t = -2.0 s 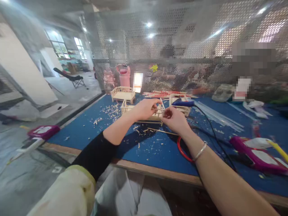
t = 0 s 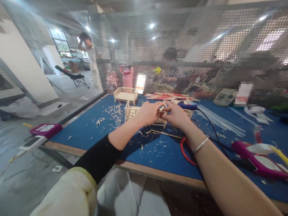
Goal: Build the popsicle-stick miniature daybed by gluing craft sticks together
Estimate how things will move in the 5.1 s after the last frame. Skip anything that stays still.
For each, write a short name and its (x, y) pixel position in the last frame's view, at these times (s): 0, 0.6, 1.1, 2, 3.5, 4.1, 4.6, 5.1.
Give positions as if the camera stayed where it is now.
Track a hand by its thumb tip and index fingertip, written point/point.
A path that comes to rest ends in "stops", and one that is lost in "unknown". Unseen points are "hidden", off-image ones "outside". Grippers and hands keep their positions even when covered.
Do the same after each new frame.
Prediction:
blue-handled cutting pliers: hidden hidden hidden hidden (193, 129) (193, 129) (194, 126) (198, 116)
short wooden stick piece: (162, 109) (158, 118) hidden hidden (160, 136) (161, 141) (168, 146) (177, 153)
left hand: (159, 112)/(164, 106) (158, 121)/(158, 115) (159, 117)/(161, 123) (159, 117)/(162, 121) (162, 138)/(164, 139) (161, 144)/(164, 143) (161, 142)/(163, 144) (187, 145)/(189, 147)
right hand: (160, 116)/(160, 115) (159, 115)/(158, 115) (162, 117)/(159, 111) (162, 119)/(158, 112) (185, 141)/(192, 143) (192, 137)/(196, 137) (203, 129)/(203, 133) (208, 128)/(207, 135)

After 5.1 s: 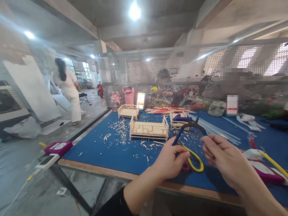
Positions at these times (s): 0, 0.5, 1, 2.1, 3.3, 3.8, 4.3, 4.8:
red and yellow handled scissors: (184, 149) (184, 149) (184, 149) (184, 149) (184, 149) (183, 148) (201, 158) (185, 166)
blue-handled cutting pliers: (191, 128) (202, 143) (181, 150) (183, 155) (205, 140) (194, 145) stops
short wooden stick piece: (181, 162) (193, 169) (167, 145) (170, 149) (167, 148) stops
left hand: (189, 154)/(191, 156) (196, 170)/(199, 180) (173, 146)/(172, 148) (174, 152)/(177, 163) (166, 149)/(170, 152) (169, 152)/(172, 154) (168, 151)/(172, 158) (168, 151)/(171, 159)
right hand: (201, 137)/(203, 143) (190, 163)/(176, 149) (192, 163)/(176, 149) (185, 160)/(179, 158) (202, 147)/(206, 141) (186, 158)/(185, 149) (204, 159)/(205, 160) (196, 180)/(179, 156)

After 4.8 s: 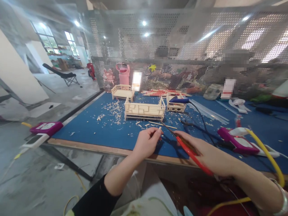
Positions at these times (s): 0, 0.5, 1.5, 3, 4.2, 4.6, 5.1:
red and yellow handled scissors: (182, 140) (180, 140) (183, 144) (181, 123) (176, 138) stops
short wooden stick piece: (160, 128) (161, 132) (169, 138) (167, 135) (160, 134) stops
left hand: (162, 129)/(164, 137) (162, 133)/(165, 140) (167, 137)/(166, 147) (168, 136)/(167, 140) (162, 134)/(164, 134) (162, 134)/(163, 134) (164, 135)/(165, 133)
right hand: (185, 153)/(171, 134) (179, 150)/(175, 142) (182, 149)/(185, 152) (169, 133)/(171, 129) (168, 147)/(173, 140) (168, 148)/(173, 141) (169, 147)/(175, 142)

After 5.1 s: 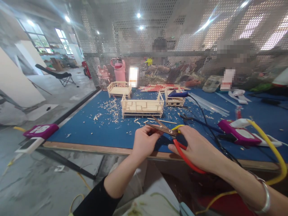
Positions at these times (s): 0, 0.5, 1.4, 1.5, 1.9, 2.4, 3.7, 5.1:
red and yellow handled scissors: (176, 134) (179, 137) (183, 127) (182, 126) (180, 120) (177, 119) stops
short wooden stick piece: (159, 132) (161, 131) (155, 125) (155, 125) (159, 129) (155, 94) (156, 101) hidden
left hand: (162, 132)/(164, 130) (162, 132)/(164, 132) (158, 127)/(157, 124) (159, 128)/(157, 125) (160, 127)/(160, 127) (155, 95)/(155, 96) (150, 104)/(156, 101) (150, 105)/(153, 102)
right hand: (168, 144)/(174, 137) (183, 144)/(183, 145) (173, 125)/(185, 135) (174, 122)/(184, 132) (171, 123)/(185, 127) (169, 97)/(165, 94) (153, 104)/(153, 104) (152, 106)/(153, 100)

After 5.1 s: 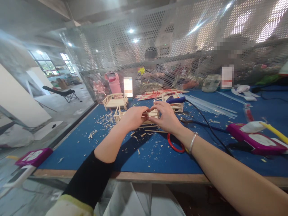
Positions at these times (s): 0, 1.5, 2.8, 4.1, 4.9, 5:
left hand: (146, 116)/(149, 113) (130, 105)/(130, 108) (149, 117)/(151, 119) (152, 117)/(155, 123) stops
right hand: (148, 118)/(149, 111) (162, 125)/(164, 124) (155, 112)/(154, 114) (162, 104)/(159, 102) (156, 111)/(151, 113) (155, 111)/(151, 114)

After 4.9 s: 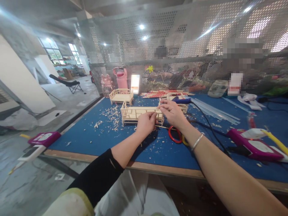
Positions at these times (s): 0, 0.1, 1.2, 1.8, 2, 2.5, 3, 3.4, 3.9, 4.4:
left hand: (157, 113)/(159, 120) (157, 113)/(159, 120) (156, 114)/(159, 117) (157, 113)/(159, 116) (157, 113)/(159, 115) (156, 113)/(159, 115) (157, 113)/(159, 114) (157, 114)/(159, 114) (157, 113)/(160, 115) (153, 98)/(151, 102)
right hand: (160, 108)/(155, 110) (160, 108)/(155, 110) (165, 108)/(161, 101) (169, 107)/(165, 108) (169, 106)/(164, 105) (165, 106)/(162, 106) (166, 106)/(161, 106) (157, 111)/(156, 110) (156, 111)/(155, 111) (156, 112)/(154, 112)

